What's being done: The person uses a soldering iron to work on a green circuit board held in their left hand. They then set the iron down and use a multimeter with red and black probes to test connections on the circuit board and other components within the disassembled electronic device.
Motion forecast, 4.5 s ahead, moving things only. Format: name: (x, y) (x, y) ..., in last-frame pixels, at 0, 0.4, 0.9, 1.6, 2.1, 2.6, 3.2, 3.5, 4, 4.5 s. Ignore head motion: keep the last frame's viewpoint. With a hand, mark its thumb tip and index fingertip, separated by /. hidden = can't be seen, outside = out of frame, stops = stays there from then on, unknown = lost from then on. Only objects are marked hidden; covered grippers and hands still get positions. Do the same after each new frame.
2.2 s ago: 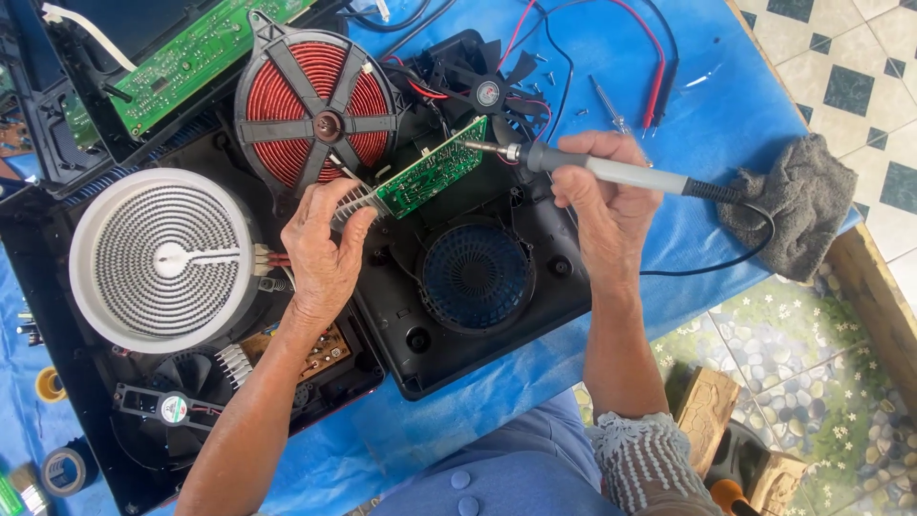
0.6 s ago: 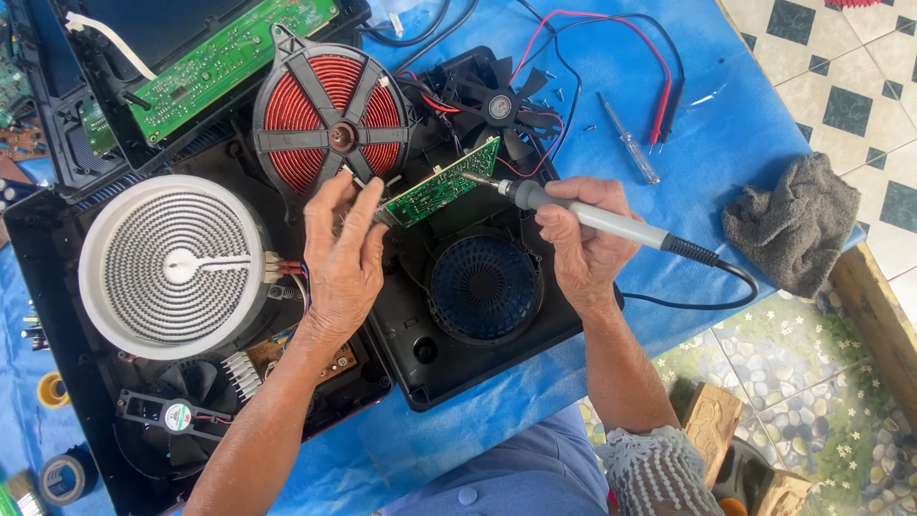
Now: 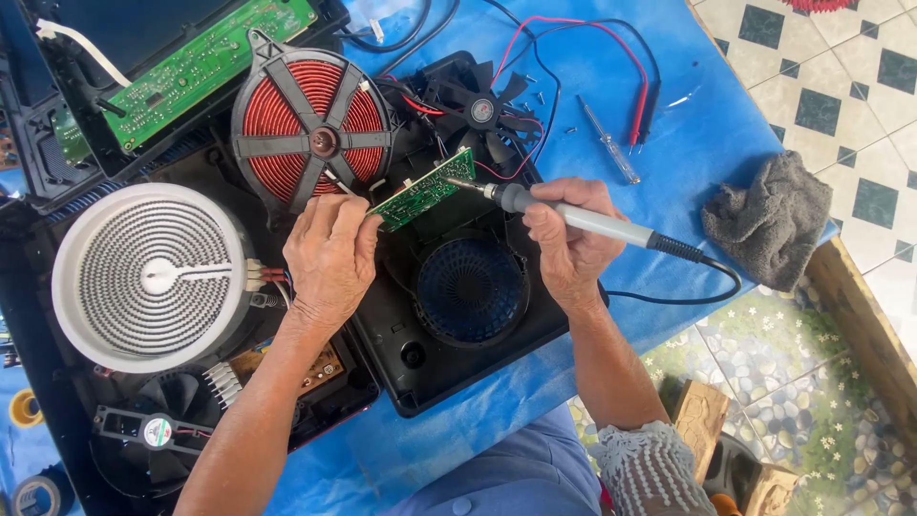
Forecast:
grey soldering iron: (570, 216) (571, 176) (584, 188) (566, 195) (555, 215) (544, 236) (521, 232) (502, 241) (502, 236) (499, 234)
small green and beige circuit board with heatsink: (423, 192) (419, 194) (417, 192) (418, 192) (416, 193) (417, 193) (401, 172) stops
left hand: (381, 215)/(365, 209) (374, 217)/(363, 208) (369, 217)/(361, 207) (372, 218)/(362, 211) (378, 219)/(364, 210) (378, 217)/(364, 209) (358, 202)/(347, 204) (363, 199)/(347, 200) stops
right hand: (534, 198)/(540, 193) (536, 156)/(539, 159) (561, 168)/(555, 167) (536, 179)/(534, 179) (522, 200)/(525, 193) (504, 221)/(512, 215) (479, 219)/(485, 198) (457, 232)/(461, 209) (455, 218)/(460, 197) (454, 221)/(458, 197)

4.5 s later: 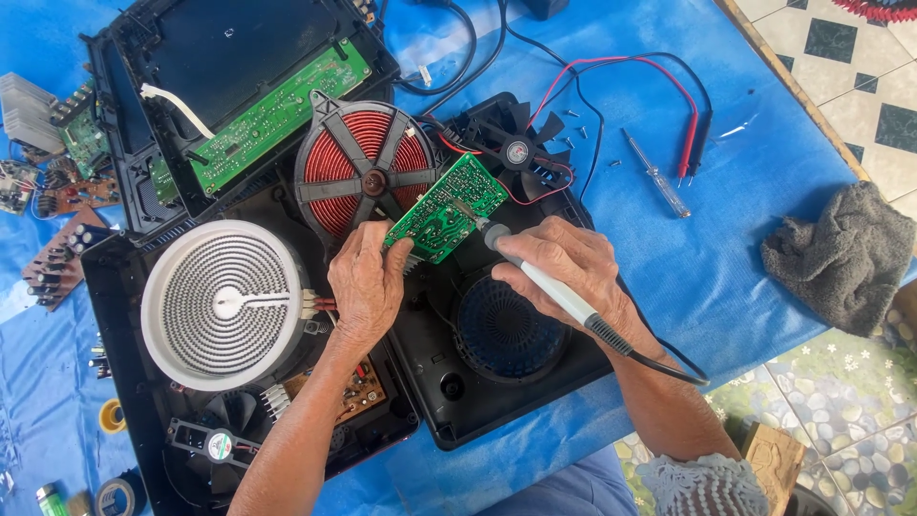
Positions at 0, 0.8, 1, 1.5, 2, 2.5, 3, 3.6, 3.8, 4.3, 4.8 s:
grey soldering iron: (536, 275) (544, 267) (543, 268) (545, 269) (548, 270) (548, 270) (548, 269) (547, 272) (545, 272) (546, 274) (599, 259)
right hand: (491, 261)/(496, 239) (501, 252)/(501, 232) (500, 254)/(501, 233) (502, 256)/(505, 233) (504, 255)/(510, 232) (506, 257)/(508, 234) (502, 258)/(508, 234) (506, 260)/(509, 237) (503, 260)/(508, 237) (503, 262)/(506, 239) (551, 253)/(559, 230)

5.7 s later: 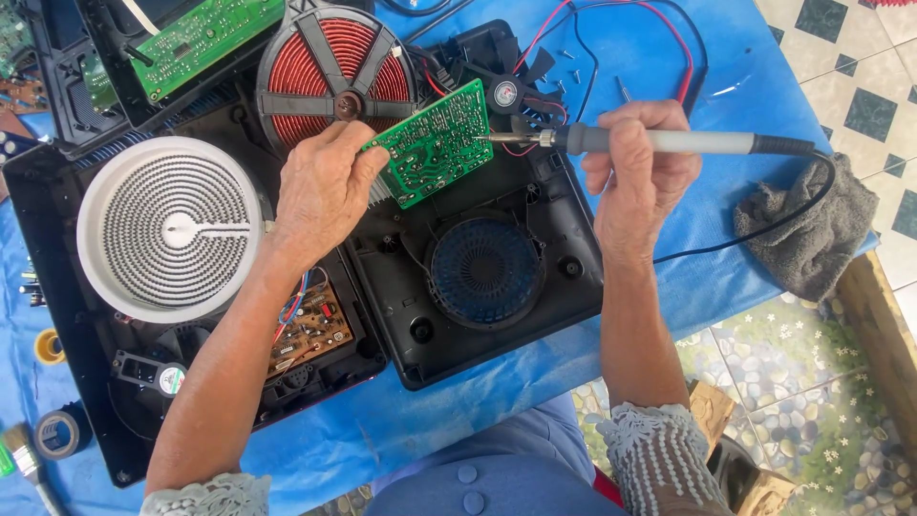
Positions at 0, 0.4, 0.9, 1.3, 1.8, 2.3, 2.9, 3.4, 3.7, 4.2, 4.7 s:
grey soldering iron: (638, 140) (602, 150) (528, 175) (539, 172) (563, 170) (778, 120) (795, 167) (768, 198) (741, 196) stops
small green and beige circuit board with heatsink: (430, 145) (433, 152) (432, 155) (417, 161) (426, 164) (444, 176) (462, 206) (463, 203) (460, 201) (464, 203) (464, 195)
left hand: (386, 145)/(373, 156) (391, 163)/(377, 154) (377, 170)/(373, 156) (338, 201)/(332, 186) (358, 237)/(307, 182) (370, 217)/(354, 202) (381, 248)/(381, 240) (383, 240)/(395, 218) (385, 234)/(398, 216) (390, 235)/(398, 225) (415, 216)/(417, 205)
right hand: (631, 117)/(609, 125) (567, 132)/(559, 133) (481, 187)/(489, 161) (495, 174)/(505, 155) (527, 162)/(533, 148) (790, 110)/(764, 94) (823, 171)/(794, 136) (804, 218)/(771, 188) (747, 215)/(719, 200) (706, 191)/(724, 171) (735, 197)/(745, 173)

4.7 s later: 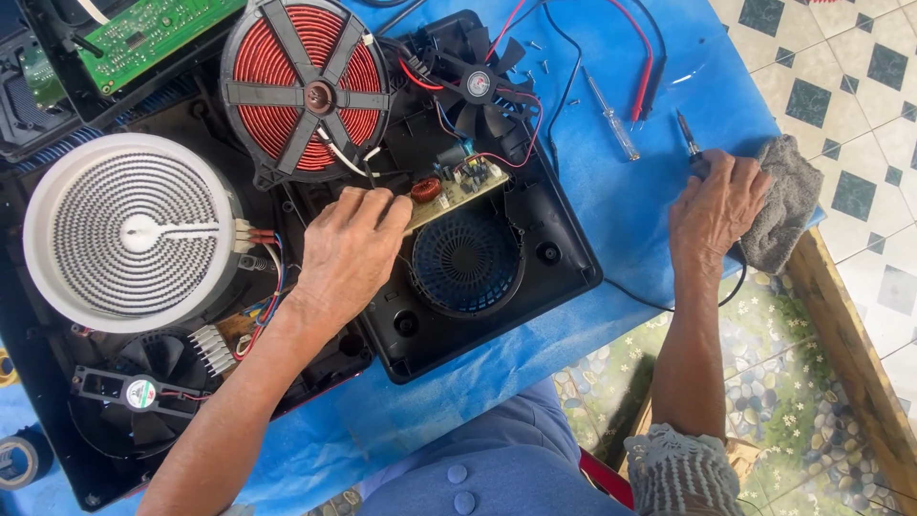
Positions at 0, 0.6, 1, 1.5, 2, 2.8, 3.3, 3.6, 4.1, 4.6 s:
small green and beige circuit board with heatsink: (446, 191) (443, 194) (451, 211) stops
red multimeter probe: (642, 90) (642, 90) (646, 98) (687, 63) (501, 47) (424, 62) (425, 72) (423, 74) (420, 73) (428, 81)
black multimeter probe: (655, 87) (655, 87) (658, 84) (706, 38) (546, 33) (518, 77) (512, 80) (498, 87) stops
left hand: (398, 213)/(399, 203) (390, 207)/(399, 201) (437, 258)/(420, 220) (444, 259)/(416, 220) (505, 109)/(481, 119) (444, 78)/(442, 76) (446, 79)/(441, 73) stops
right hand: (699, 185)/(707, 162) (656, 111)/(666, 84) (659, 87)/(667, 95) (701, 42)/(711, 40) (505, 44)/(487, 46) (479, 90)/(481, 90) (477, 94)/(484, 96) (468, 104)/(480, 106) (471, 105)/(485, 111) (470, 104)/(485, 111)

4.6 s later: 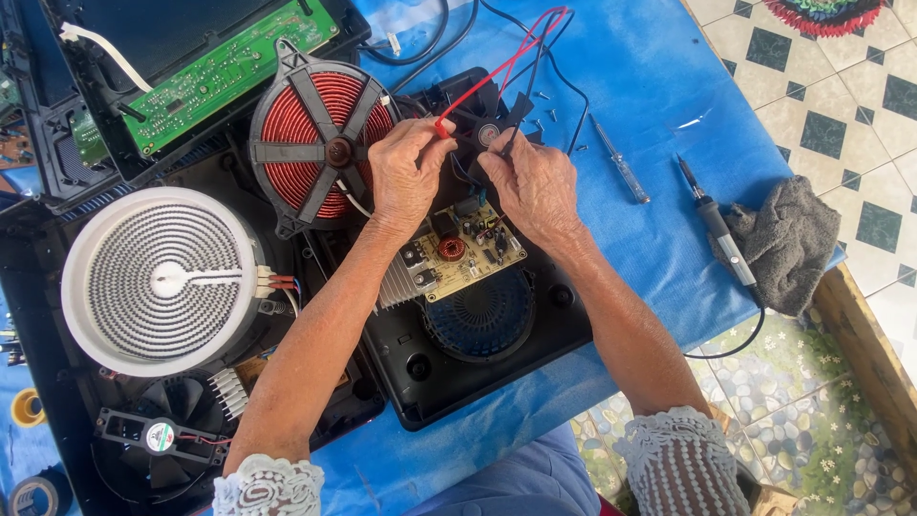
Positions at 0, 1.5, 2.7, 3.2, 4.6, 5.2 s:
black multimeter probe: (512, 138) (509, 145) (507, 149) (504, 151) stops

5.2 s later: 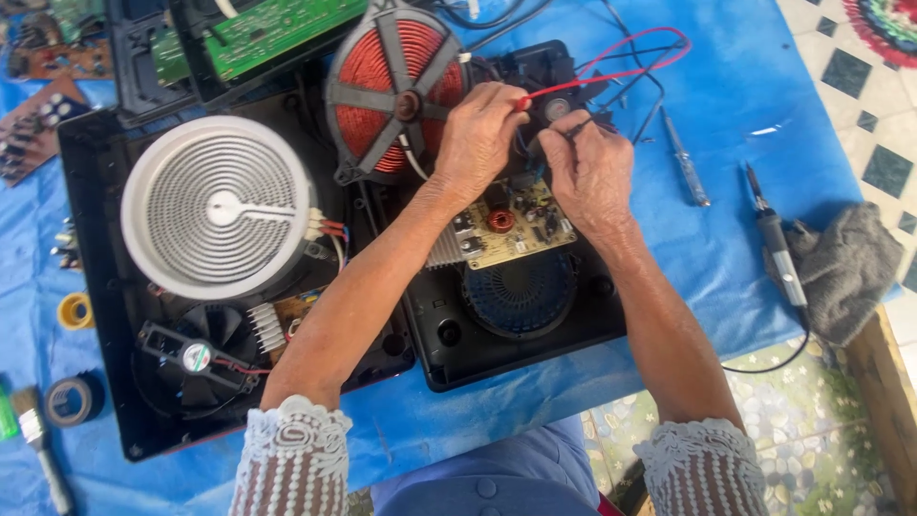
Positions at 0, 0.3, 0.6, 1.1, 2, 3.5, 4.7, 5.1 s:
red multimeter probe: (520, 106) (521, 105) (519, 105) (518, 102) (521, 108) (525, 114) (298, 228) (318, 265)
black multimeter probe: (575, 129) (579, 129) (584, 126) (583, 124) (575, 128) (568, 134) (390, 219) (363, 218)
left hand: (528, 109)/(524, 100) (528, 105)/(525, 103) (525, 106)/(525, 102) (524, 105)/(523, 98) (529, 110)/(527, 104) (524, 118)/(525, 114) (317, 234)/(304, 234) (321, 284)/(316, 282)
right hand: (550, 131)/(556, 137) (550, 131)/(555, 142) (559, 127)/(568, 135) (556, 127)/(565, 140) (543, 136)/(552, 138) (546, 135)/(549, 139) (360, 241)/(356, 234) (340, 231)/(331, 224)

